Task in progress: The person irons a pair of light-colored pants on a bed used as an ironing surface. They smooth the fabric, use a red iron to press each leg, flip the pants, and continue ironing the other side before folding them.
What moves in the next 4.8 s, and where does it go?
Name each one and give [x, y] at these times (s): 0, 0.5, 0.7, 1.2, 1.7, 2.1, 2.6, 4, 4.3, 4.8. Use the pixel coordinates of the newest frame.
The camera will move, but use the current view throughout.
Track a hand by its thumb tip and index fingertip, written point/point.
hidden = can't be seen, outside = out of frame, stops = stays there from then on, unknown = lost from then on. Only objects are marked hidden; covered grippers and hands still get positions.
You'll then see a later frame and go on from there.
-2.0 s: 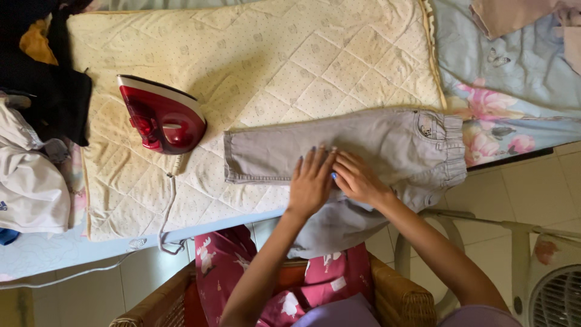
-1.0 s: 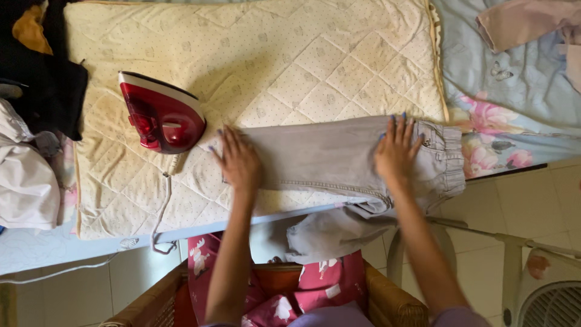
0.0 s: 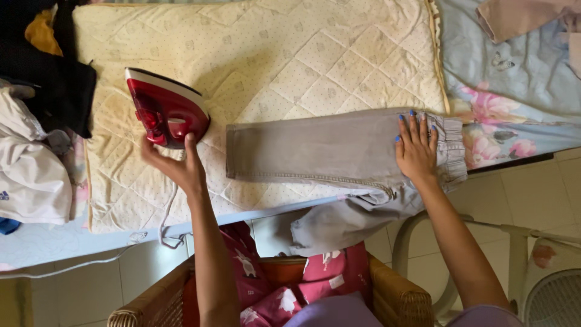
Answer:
red steam iron: [168, 111] [269, 123] [313, 151] [345, 147] [385, 145] [369, 141] [353, 148] [272, 137] [302, 144] [300, 157]
light gray pants: [363, 159] [363, 159] [370, 162] [376, 169] [376, 179] [378, 173] [378, 169] [359, 157] stops
left hand: [188, 138]/[146, 142] [276, 133]/[254, 117] [341, 163]/[319, 142] [373, 156]/[353, 146] [416, 154]/[396, 143] [394, 158]/[369, 146] [381, 162]/[361, 146] [298, 149]/[279, 129] [328, 163]/[311, 144] [332, 172]/[307, 158]
right hand: [400, 140]/[403, 119] [427, 135]/[443, 116] [438, 135]/[451, 135] [441, 134]/[448, 133] [441, 132]/[446, 131] [444, 129]/[447, 129] [445, 127]/[447, 127] [381, 142]/[378, 122] stops

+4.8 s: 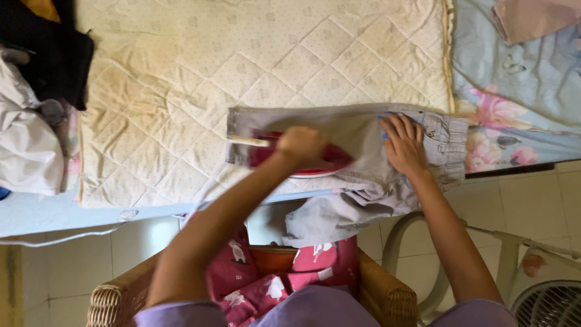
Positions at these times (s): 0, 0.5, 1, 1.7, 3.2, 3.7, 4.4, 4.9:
red steam iron: [298, 153] [250, 143] [228, 141] [370, 128] [324, 148] [207, 141] [127, 109] [154, 62]
light gray pants: [363, 156] [363, 156] [363, 156] [385, 166] [378, 161] [370, 152] stops
left hand: [331, 170]/[307, 152] [285, 137]/[261, 132] [260, 129]/[236, 128] [423, 122]/[399, 118] [358, 158]/[343, 152] [226, 129]/[210, 126] [118, 122]/[99, 116] [222, 142]/[201, 133]
right hand: [387, 139]/[382, 119] [360, 135]/[365, 113] [361, 133]/[363, 111] [444, 114]/[443, 114] [442, 115]/[445, 113] [391, 126]/[394, 97] [319, 146]/[321, 119] [384, 156]/[385, 143]

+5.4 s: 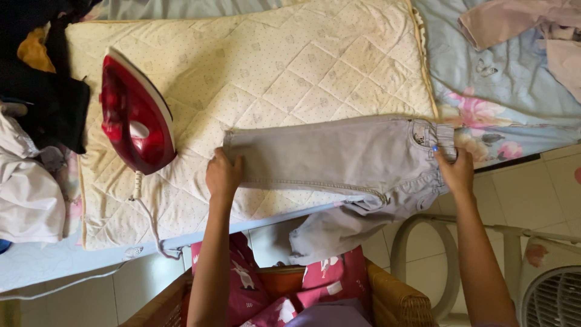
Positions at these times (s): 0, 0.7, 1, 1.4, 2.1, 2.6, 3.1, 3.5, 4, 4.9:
red steam iron: [137, 116] [137, 116] [137, 116] [137, 116] [137, 116] [137, 116] [137, 116] [135, 104] [157, 99] [161, 108]
light gray pants: [363, 163] [398, 132] [412, 69] [402, 87] [404, 90] [411, 94] [378, 99] [373, 103] [373, 103] [382, 102]
left hand: [239, 154]/[222, 151] [185, 81]/[176, 85] [240, 31]/[222, 15] [383, 120]/[376, 124] [383, 128]/[378, 125] [363, 178]/[360, 174] [231, 132]/[221, 111] [155, 84]/[132, 77] [165, 115]/[147, 103] [211, 155]/[187, 150]
right hand: [438, 151]/[453, 149] [549, 135]/[562, 131] [512, 65]/[527, 58] [464, 107]/[489, 112] [482, 114]/[487, 116] [498, 116]/[503, 111] [457, 135]/[475, 116] [357, 139]/[359, 120] [318, 170]/[318, 145] [462, 141]/[473, 141]

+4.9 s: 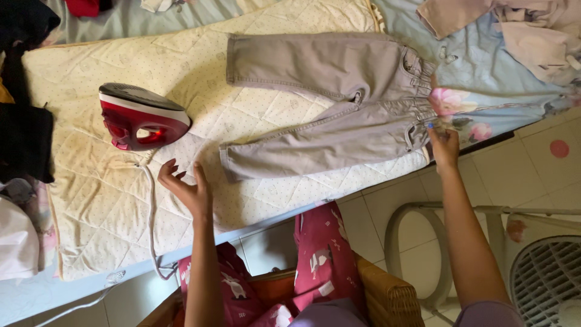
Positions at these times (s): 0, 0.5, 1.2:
light gray pants: [354, 102] [354, 115] [344, 108]
left hand: [196, 163]/[172, 160] [228, 179]/[231, 184] [215, 150]/[223, 150]
right hand: [430, 131]/[441, 131] [445, 135]/[454, 134] [358, 115]/[352, 111]

